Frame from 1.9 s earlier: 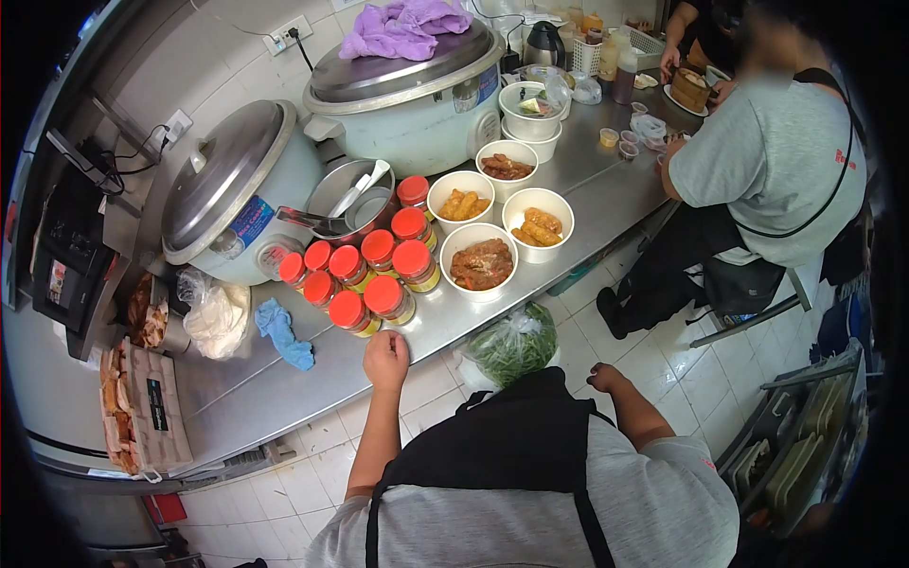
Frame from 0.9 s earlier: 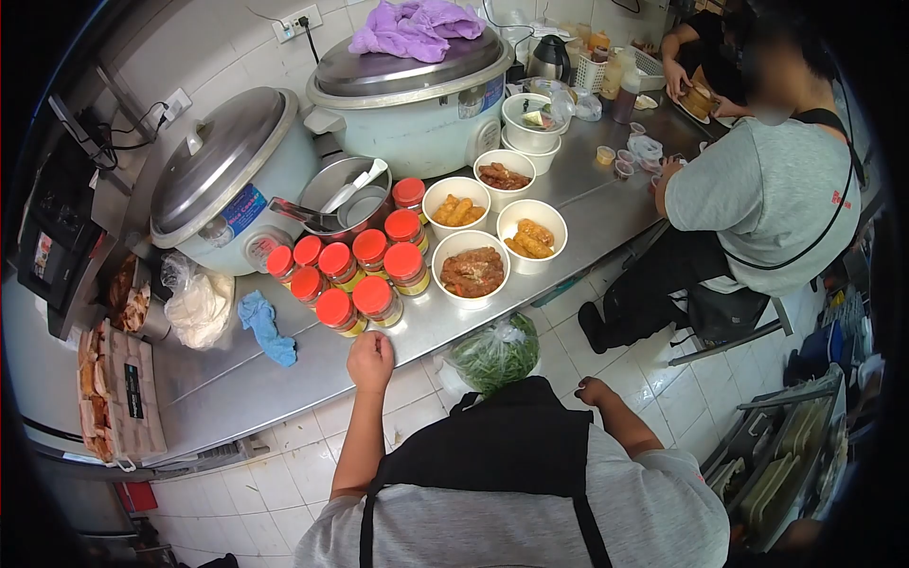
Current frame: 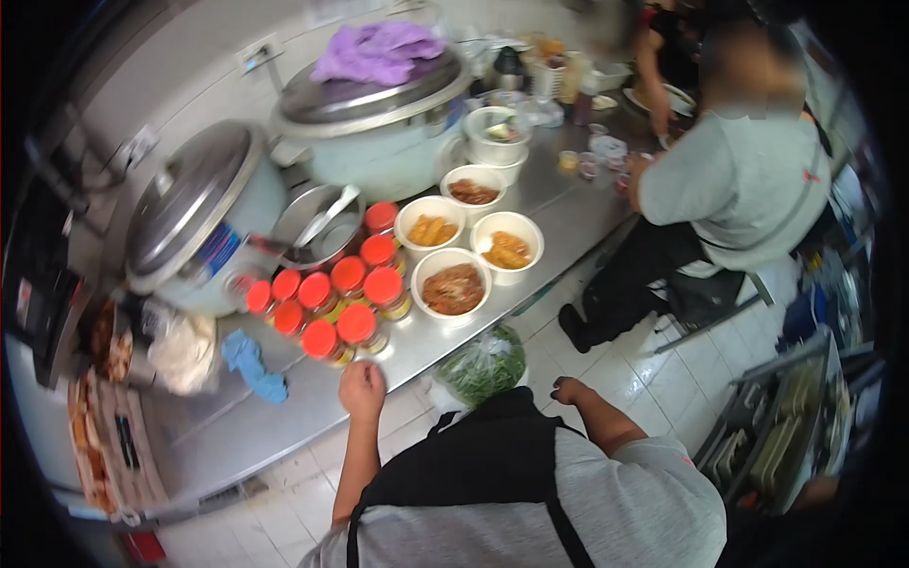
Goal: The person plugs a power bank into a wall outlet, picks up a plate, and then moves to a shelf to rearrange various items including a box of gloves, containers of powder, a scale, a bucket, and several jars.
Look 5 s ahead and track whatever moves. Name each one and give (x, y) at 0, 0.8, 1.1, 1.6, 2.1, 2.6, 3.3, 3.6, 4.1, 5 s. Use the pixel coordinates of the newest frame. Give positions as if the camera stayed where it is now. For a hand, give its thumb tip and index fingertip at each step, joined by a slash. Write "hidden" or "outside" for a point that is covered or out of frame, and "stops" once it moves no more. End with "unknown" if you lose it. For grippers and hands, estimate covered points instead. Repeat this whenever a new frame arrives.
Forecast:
left hand: (372, 368)/(371, 368) (374, 370)/(372, 371) (375, 369)/(373, 371) (372, 370)/(371, 371) (376, 374)/(369, 370) (375, 373)/(364, 367) (371, 368)/(361, 366) (370, 368)/(359, 365) (369, 369)/(359, 365) (282, 413)/(275, 408)
right hand: (552, 396)/(555, 387) (554, 414)/(557, 409) (543, 409)/(547, 400) (540, 411)/(545, 402) (557, 428)/(559, 426) (582, 426)/(583, 422) (624, 456)/(625, 454) (622, 460)/(625, 457) (617, 489)/(618, 489) (524, 495)/(532, 485)

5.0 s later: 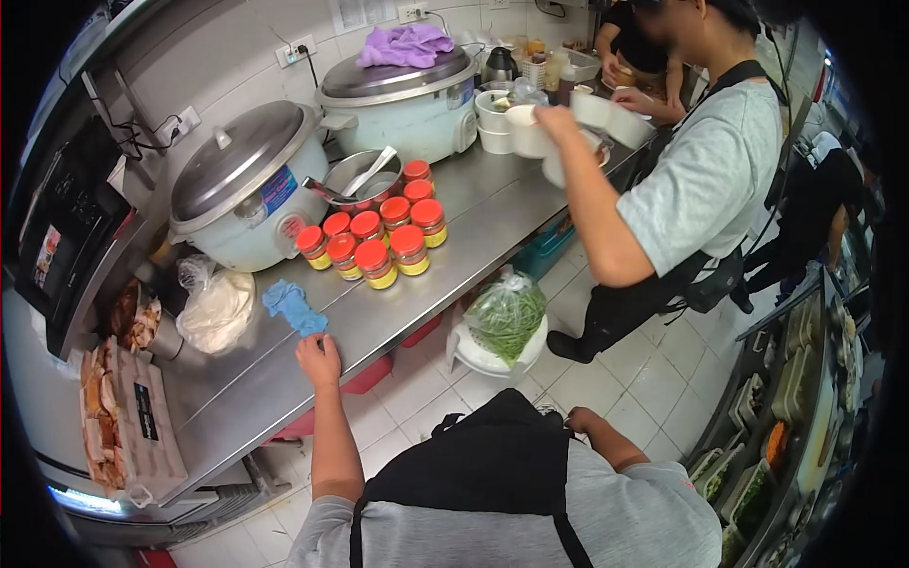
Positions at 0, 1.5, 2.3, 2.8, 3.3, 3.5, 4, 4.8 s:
plastic bags of green beans: (504, 318) (504, 318) (506, 328) (509, 329) (509, 339) (507, 340) (507, 341) (499, 343)
right hand: (563, 425)/(569, 418) (459, 216)/(457, 208) (505, 296)/(527, 275) (506, 293)/(514, 281) (509, 304)/(511, 301) (514, 305)/(512, 306) (513, 307)/(508, 313) (508, 308)/(500, 316)

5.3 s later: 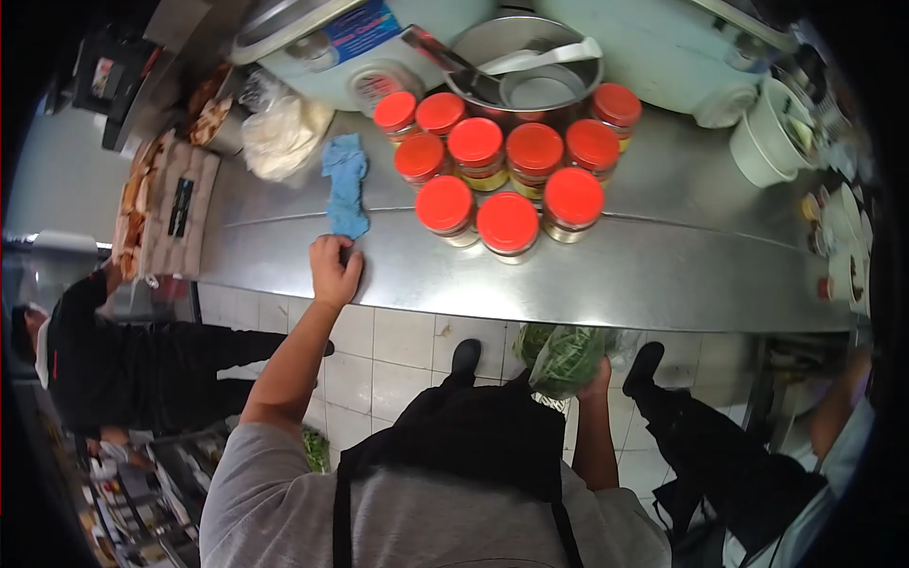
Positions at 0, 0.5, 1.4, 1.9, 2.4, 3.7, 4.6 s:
plastic bags of green beans: (564, 358) (629, 449) (681, 184) (690, 163) (674, 173) stops
left hand: (356, 255)/(349, 246) (354, 255)/(346, 246) (349, 255)/(342, 249) (351, 254)/(343, 248) (353, 253)/(349, 246) (356, 279)/(353, 266) (278, 246)/(270, 231)
right hand: (598, 350)/(583, 340) (634, 471)/(624, 457) (732, 163)/(758, 164) (744, 121)/(760, 154) (624, 365)/(607, 364) (399, 374)/(406, 355) (578, 286)/(584, 278)

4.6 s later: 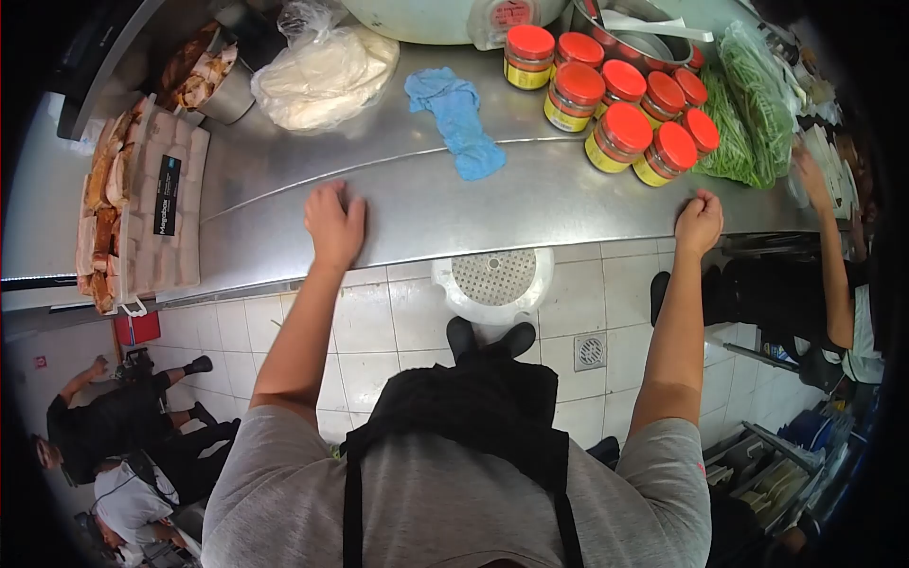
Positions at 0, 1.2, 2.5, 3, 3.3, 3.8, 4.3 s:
plastic bags of green beans: (744, 116) (744, 116) (744, 116) (744, 116) (744, 116) (744, 121) (716, 113)
crumpled blue cloth: (454, 121) (454, 121) (454, 121) (416, 107) (375, 135) stops
red-lidded jar: (575, 95) (575, 95) (463, 98) (447, 100) stops
red-lidded jar: (621, 87) (533, 90) (505, 86) stops
red-lidded jar: (662, 99) (586, 81) (536, 58) stops
red-lidded jar: (692, 60) (692, 60) (679, 88) (639, 87) (629, 98) stops
red-lidded jar: (621, 138) (533, 148) (519, 146) (519, 146) (480, 151) (477, 143) (486, 137)
red-lidded jar: (668, 155) (582, 161) (582, 141) (582, 141) (541, 168) (538, 156) (545, 155)
red-lidded jar: (697, 136) (633, 116) (616, 124) (584, 112) (566, 101) stops
left hand: (363, 198)/(348, 179) (409, 153)/(382, 138) (467, 136)/(436, 103) (462, 139)/(420, 105) (535, 209)/(456, 130) (530, 191)/(445, 125) (535, 188)/(451, 122)
right hand: (701, 199)/(699, 193) (528, 104)/(568, 60) (675, 82)/(689, 73) (600, 91)/(631, 79) (564, 94)/(613, 82) (803, 128)/(800, 134) (746, 94)/(758, 122)

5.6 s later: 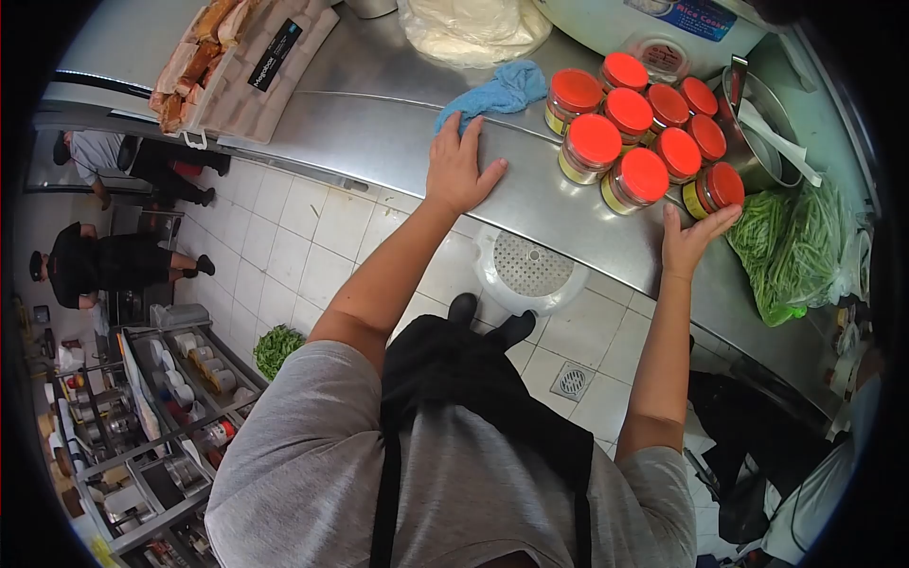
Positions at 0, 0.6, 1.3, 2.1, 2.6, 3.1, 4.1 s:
right hand: (664, 203)/(737, 205) (670, 204)/(742, 212) (683, 264)/(729, 268) (681, 262)/(722, 261) (676, 258)/(717, 257) (618, 250)/(685, 251) (593, 243)/(657, 228)

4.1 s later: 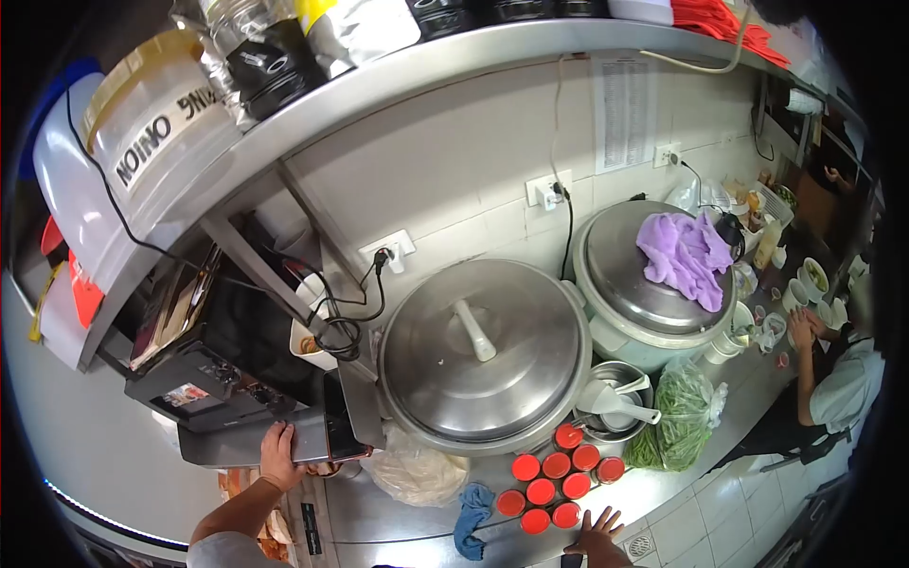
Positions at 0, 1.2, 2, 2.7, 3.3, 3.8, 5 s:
right hand: (562, 551)/(590, 512) (545, 541)/(557, 522) (565, 567)/(585, 558) outside/(574, 562) outside outside outside

